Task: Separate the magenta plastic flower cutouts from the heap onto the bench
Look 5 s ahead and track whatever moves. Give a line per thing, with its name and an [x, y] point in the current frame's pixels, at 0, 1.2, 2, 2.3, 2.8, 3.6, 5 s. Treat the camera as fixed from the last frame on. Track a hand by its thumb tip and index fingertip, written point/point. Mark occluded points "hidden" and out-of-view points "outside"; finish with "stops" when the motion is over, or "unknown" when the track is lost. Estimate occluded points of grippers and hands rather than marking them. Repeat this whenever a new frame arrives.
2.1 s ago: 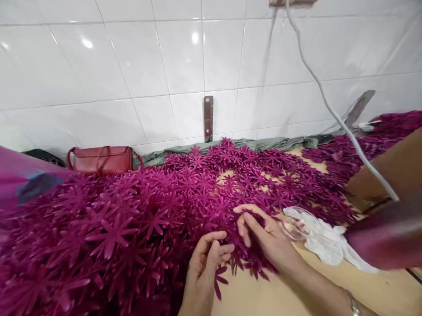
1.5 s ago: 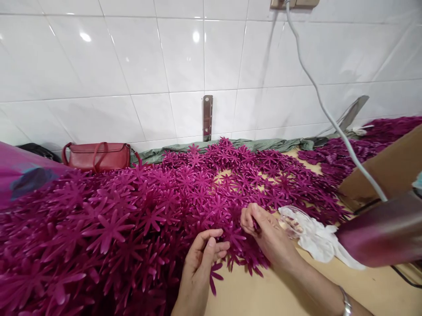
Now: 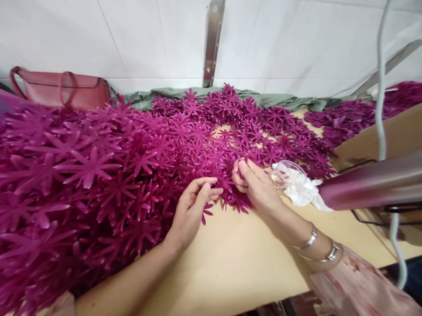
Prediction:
stack of magenta flower cutouts: [230, 176] [209, 183] [214, 178] [216, 180] [218, 183] [220, 185] [215, 179]
left hand: [209, 183]/[216, 181] [215, 186]/[216, 183] [210, 182]/[213, 181] [211, 182]/[213, 182] [217, 188]/[207, 177] [218, 186]/[212, 187] [214, 184]/[208, 185]
right hand: [238, 160]/[236, 174] [216, 186]/[215, 177] [237, 163]/[238, 179] [232, 173]/[223, 174] [221, 185]/[224, 169] [227, 175]/[226, 179] [230, 175]/[228, 159]

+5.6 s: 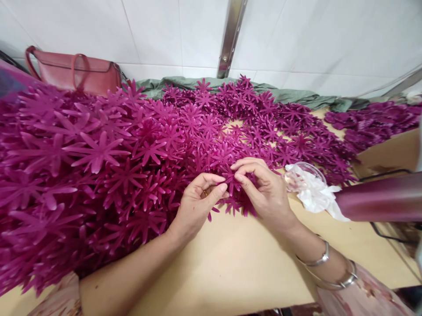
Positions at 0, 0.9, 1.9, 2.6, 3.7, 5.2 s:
magenta flower cutout: hidden hidden [242, 173] [249, 159] hidden hidden
left hand: [229, 183]/[222, 183] [226, 182]/[219, 183] [231, 185]/[227, 191] [224, 183]/[223, 179] [231, 183]/[225, 190] [228, 183]/[224, 185]
right hand: [238, 174]/[237, 178] [254, 161]/[255, 154] [247, 167]/[246, 170] [256, 155]/[251, 151] [247, 165]/[248, 168] [255, 167]/[251, 149]

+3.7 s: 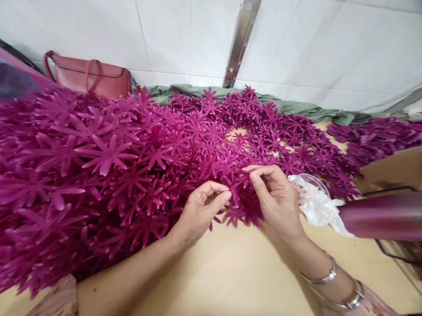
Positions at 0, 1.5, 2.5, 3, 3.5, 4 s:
magenta flower cutout: hidden hidden [243, 180] [247, 172] hidden hidden
left hand: [235, 192]/[227, 198] [232, 191]/[227, 193] [234, 191]/[229, 197] [233, 192]/[229, 196] [227, 187]/[225, 190] [233, 191]/[228, 194]
right hand: [251, 174]/[252, 177] [258, 177]/[255, 158] [254, 172]/[250, 175] [255, 167]/[254, 170] [256, 169]/[260, 150] [237, 185]/[234, 188]

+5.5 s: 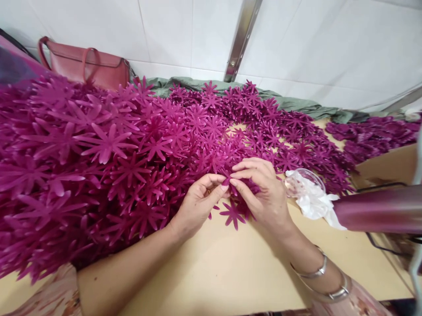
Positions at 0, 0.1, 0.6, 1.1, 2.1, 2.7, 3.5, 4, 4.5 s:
stack of magenta flower cutouts: [228, 180] [230, 181] [234, 186] [243, 198] [231, 183] [237, 187] [229, 179] [233, 187] [234, 182]
left hand: [229, 184]/[228, 184] [230, 184]/[228, 185] [233, 185]/[230, 189] [244, 198]/[239, 201] [232, 183]/[227, 186] [234, 186]/[229, 191] [226, 184]/[229, 178] [240, 190]/[235, 200] [233, 192]/[229, 180]
right hand: [233, 179]/[231, 178] [235, 178]/[233, 180] [257, 164]/[253, 166] [250, 163]/[248, 173] [237, 178]/[234, 181] [248, 168]/[245, 178] [245, 171]/[232, 169] [236, 171]/[234, 177] [251, 166]/[244, 160]

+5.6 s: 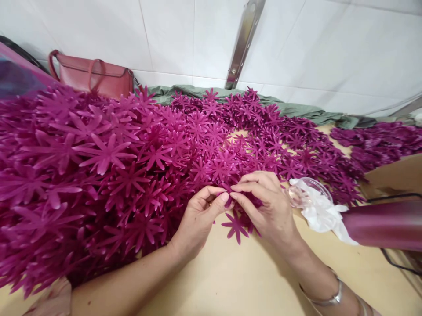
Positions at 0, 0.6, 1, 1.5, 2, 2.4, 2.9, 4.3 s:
magenta flower cutout: hidden hidden hidden hidden hidden hidden [243, 181] [263, 168]
right hand: [235, 190]/[231, 189] [270, 169]/[270, 170] [233, 190]/[234, 188] [239, 187]/[238, 193] [238, 187]/[238, 195] [235, 190]/[233, 197] [250, 178]/[248, 184] [271, 169]/[274, 164]

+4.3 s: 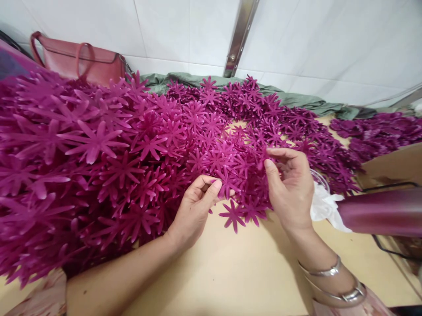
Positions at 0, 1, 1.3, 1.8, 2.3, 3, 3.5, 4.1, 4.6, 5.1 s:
magenta flower cutout: hidden hidden hidden hidden hidden hidden hidden [244, 168] [260, 156] hidden
left hand: [222, 181]/[219, 188] [224, 183]/[223, 186] [227, 185]/[223, 180] [227, 186]/[224, 183] [223, 182]/[216, 188] [223, 180]/[218, 186] [225, 182]/[221, 187] [227, 181]/[218, 192] [226, 182]/[215, 190] [224, 181]/[217, 187]
right hand: [269, 159]/[272, 153] [241, 174]/[240, 181] [235, 180]/[233, 187] [233, 182]/[232, 188] [230, 186]/[224, 179] [265, 159]/[267, 159] [230, 183]/[230, 180] [250, 166]/[249, 172] [262, 162]/[264, 155] [234, 179]/[234, 179]

